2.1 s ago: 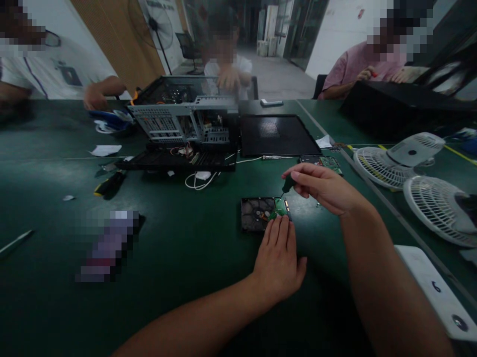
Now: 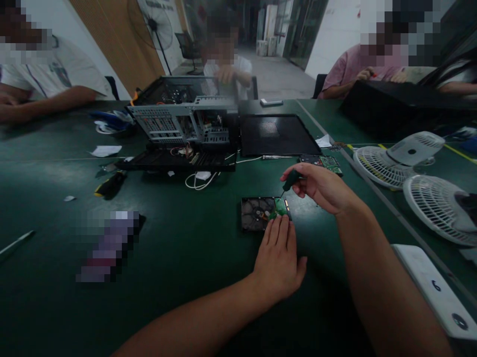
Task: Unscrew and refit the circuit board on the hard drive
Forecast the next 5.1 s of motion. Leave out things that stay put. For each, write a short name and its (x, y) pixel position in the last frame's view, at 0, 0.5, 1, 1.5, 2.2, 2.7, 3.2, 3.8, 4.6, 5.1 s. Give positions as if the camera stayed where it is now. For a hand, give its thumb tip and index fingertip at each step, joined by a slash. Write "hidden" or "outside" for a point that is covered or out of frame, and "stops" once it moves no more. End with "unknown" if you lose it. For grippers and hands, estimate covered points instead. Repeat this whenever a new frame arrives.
green-handled screwdriver: (288, 183) (289, 185) (286, 185) (286, 187) (287, 187) (285, 184) (288, 185) (285, 183) (283, 183) (279, 183)
right hand: (293, 167)/(287, 173) (293, 173)/(286, 181) (289, 173)/(282, 172) (289, 177)/(288, 175) (289, 174)/(283, 180) (289, 173)/(283, 170) (290, 172)/(285, 173) (290, 170)/(283, 173) (286, 171)/(284, 173) (282, 171)/(279, 176)

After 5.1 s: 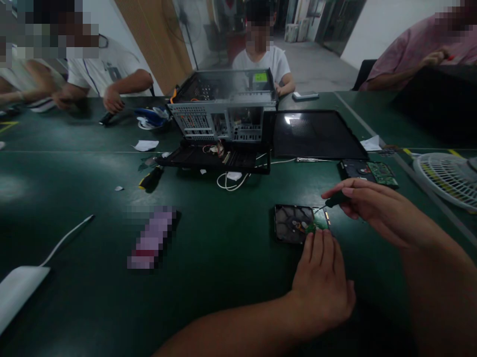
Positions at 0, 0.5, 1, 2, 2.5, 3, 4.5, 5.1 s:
green-handled screwdriver: (333, 200) (332, 209) (352, 209) (348, 201) (346, 204) (345, 205) (344, 201) (345, 209)
left hand: (357, 279)/(336, 237) (358, 280)/(336, 238) (363, 272)/(340, 241) (354, 265)/(340, 238) stops
right hand: (340, 187)/(333, 192) (336, 200)/(329, 201) (356, 194)/(345, 196) (352, 187)/(340, 192) (353, 187)/(343, 192) (349, 187)/(343, 193) (353, 186)/(345, 188) (349, 188)/(347, 198)

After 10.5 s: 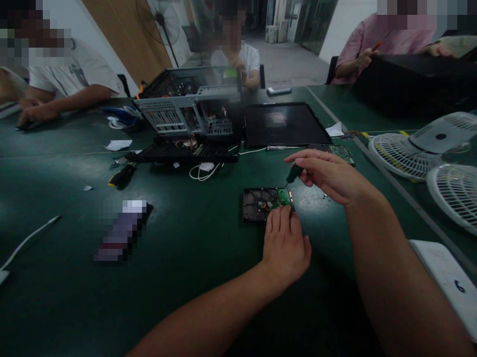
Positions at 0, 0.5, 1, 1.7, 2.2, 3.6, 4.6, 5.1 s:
right hand: (294, 161)/(291, 161) (294, 159)/(290, 161) (292, 160)/(293, 162) (290, 164)/(294, 167) (290, 162)/(290, 164) (292, 162)/(288, 162) (289, 158)/(290, 160) (281, 164)/(290, 162)

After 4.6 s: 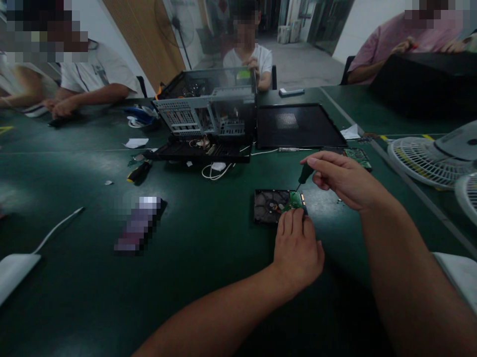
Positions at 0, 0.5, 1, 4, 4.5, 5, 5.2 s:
green-handled screwdriver: (304, 176) (310, 169) (354, 170) (312, 211) (321, 210) (330, 207) (329, 209)
left hand: (319, 239)/(311, 217) (319, 237)/(310, 216) (317, 236)/(312, 217) outside unknown
right hand: (306, 161)/(306, 163) (297, 166)/(305, 165) (338, 158)/(345, 163) (306, 210)/(302, 211) (314, 206)/(309, 206) (323, 207)/(323, 197) (326, 203)/(323, 194)

